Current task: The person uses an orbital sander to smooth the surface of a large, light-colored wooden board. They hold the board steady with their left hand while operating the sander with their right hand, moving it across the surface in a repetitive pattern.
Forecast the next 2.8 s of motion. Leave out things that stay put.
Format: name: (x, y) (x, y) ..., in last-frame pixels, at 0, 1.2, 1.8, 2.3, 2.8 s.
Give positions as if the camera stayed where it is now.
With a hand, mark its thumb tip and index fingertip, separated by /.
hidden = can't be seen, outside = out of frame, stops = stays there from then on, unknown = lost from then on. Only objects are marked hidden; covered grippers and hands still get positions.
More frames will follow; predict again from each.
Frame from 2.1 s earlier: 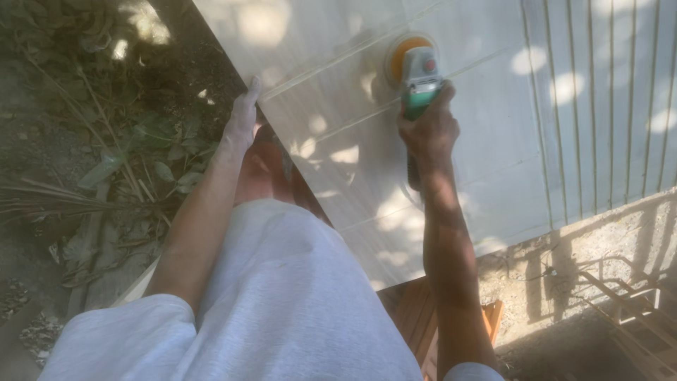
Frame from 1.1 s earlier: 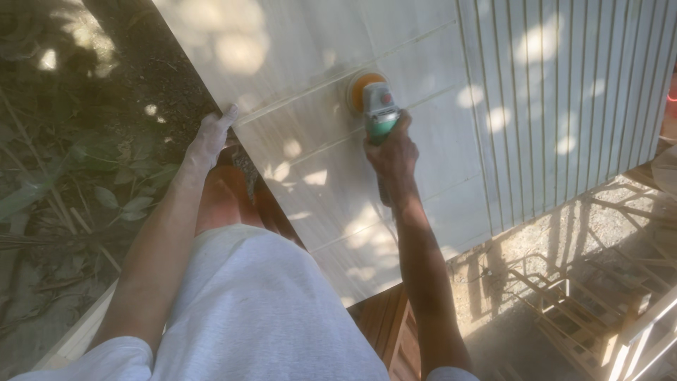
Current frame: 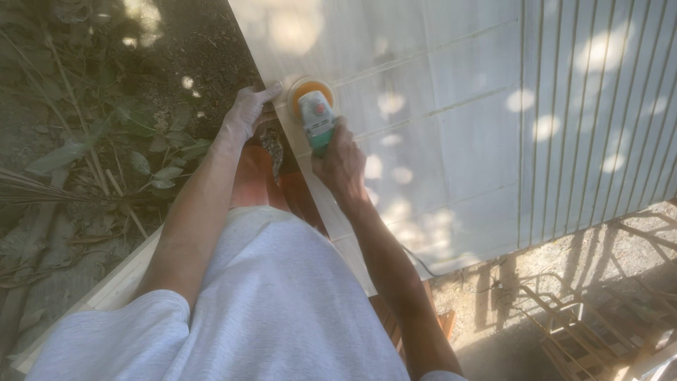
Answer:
green and grey corded sander with orange disc: (319, 132) (332, 121) (445, 76) (575, 2) (472, 31)
left hand: (279, 85)/(282, 87) (153, 87)/(153, 85) (298, 122)/(294, 74) (382, 89)/(396, 36) (389, 60)/outside
right hand: (319, 151)/(337, 120) (322, 143)/(347, 120) (423, 85)/(471, 64) (545, 18)/outside (447, 48)/(504, 21)

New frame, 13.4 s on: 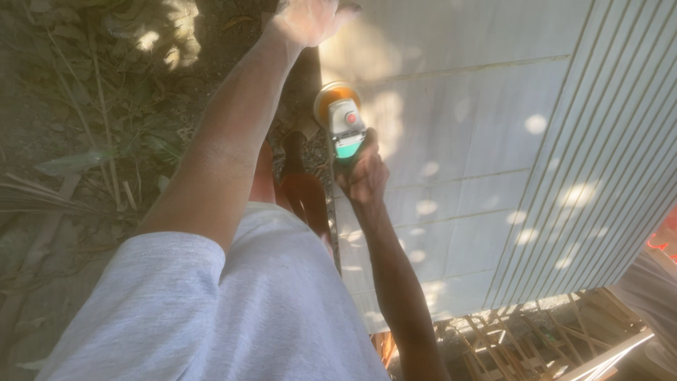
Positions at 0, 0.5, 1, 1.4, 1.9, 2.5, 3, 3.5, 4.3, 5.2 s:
green and grey corded sander with orange disc: (348, 141) (438, 134) (477, 134) (413, 150) (514, 149) (430, 152) (532, 149) (408, 180) (495, 165) (488, 181)
left hand: (357, 15)/(334, 1) (353, 22)/outside (353, 25)/outside (359, 62)/(357, 12) (360, 177)/(375, 140) (365, 170)/(370, 125) (365, 167)/(367, 120) (355, 170)/(356, 124) (358, 202)/(369, 164) (354, 220)/(371, 187)
right hand: (345, 149)/(369, 132) (417, 142)/(458, 129) (454, 141)/(498, 135) (397, 165)/(432, 152) (488, 154)/(530, 154) (418, 170)/(454, 152) (509, 150)/(551, 153) (393, 195)/(433, 181) (473, 168)/(511, 171) (469, 184)/(506, 186)

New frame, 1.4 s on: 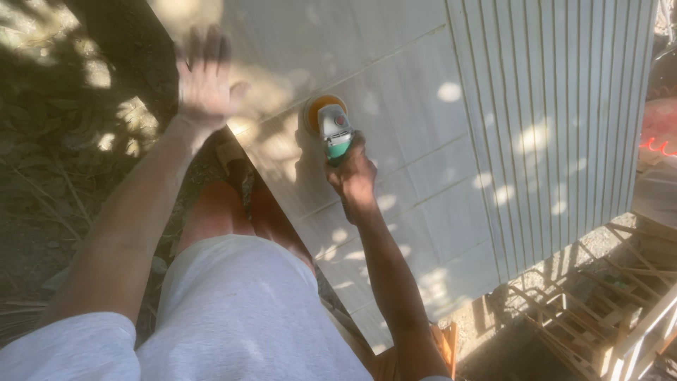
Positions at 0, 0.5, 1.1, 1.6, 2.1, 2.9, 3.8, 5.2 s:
green and grey corded sander with orange disc: (337, 142) (433, 100) (355, 136) (453, 92) (348, 171) (424, 121) (428, 138) (398, 143)
left hand: (249, 86)/(227, 43) (305, 186)/(302, 147) (305, 178)/(290, 136) (306, 175)/(286, 133) (300, 181)/(279, 140) (314, 209)/(309, 171) (320, 227)/(323, 190) (296, 165)/(304, 117)
right hand: (329, 162)/(356, 136) (413, 114)/(449, 98) (352, 157)/(377, 127) (434, 101)/(472, 87) (340, 190)/(371, 161) (407, 133)/(442, 120) (413, 148)/(446, 136) (381, 156)/(415, 140)

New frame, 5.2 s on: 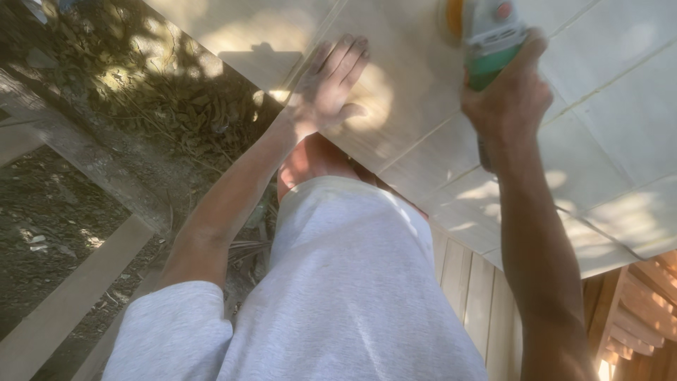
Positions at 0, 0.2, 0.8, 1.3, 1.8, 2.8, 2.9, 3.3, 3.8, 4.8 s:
green and grey corded sander with orange disc: (493, 55) (522, 32) (385, 143) (352, 165) (375, 146) (381, 158) (390, 170) (391, 168) (389, 171) (437, 181)
left hand: (365, 118)/(362, 58) (351, 135)/(352, 78) (327, 154)/(308, 106) (324, 171)/(297, 144) (310, 129)/(275, 95) (317, 61)/(288, 13) (321, 65)/(287, 32) (339, 77)/(309, 22) (326, 79)/(303, 23) (354, 116)/(355, 61)
right hand: (469, 82)/(522, 43) (494, 57)/(560, 12) (377, 171)/(406, 130) (358, 184)/(367, 146) (369, 160)/(390, 135) (378, 175)/(402, 147) (381, 188)/(412, 159) (391, 184)/(412, 156) (386, 185)/(411, 159) (425, 193)/(458, 175)

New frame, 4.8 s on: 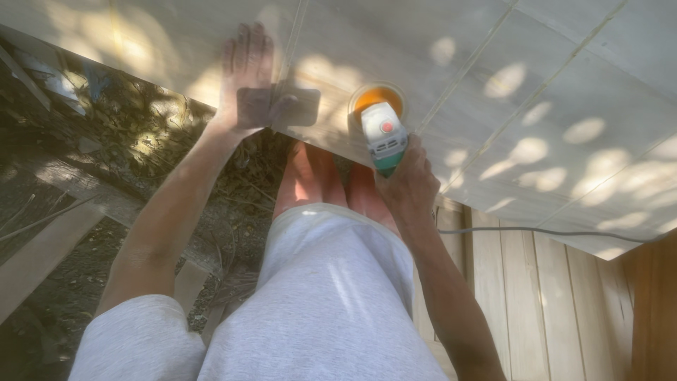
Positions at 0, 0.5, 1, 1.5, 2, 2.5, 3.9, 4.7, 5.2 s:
green and grey corded sander with orange disc: (387, 148) (429, 156) (352, 137) (307, 121) (295, 106) (294, 97) (353, 121) (309, 90) (279, 95)
left hand: (292, 100)/(264, 40) (355, 161)/(355, 109) (285, 114)/(273, 56) (238, 76)/(204, 17) (235, 66)/(198, 3) (236, 63)/(199, 0) (281, 46)/outside outside outside
right hand: (378, 166)/(409, 136) (409, 173)/(454, 148) (351, 157)/(376, 120) (315, 147)/(333, 104) (302, 141)/(321, 95) (298, 126)/(323, 89) (334, 138)/(373, 115) (301, 115)/(328, 74) (286, 117)/(303, 74)

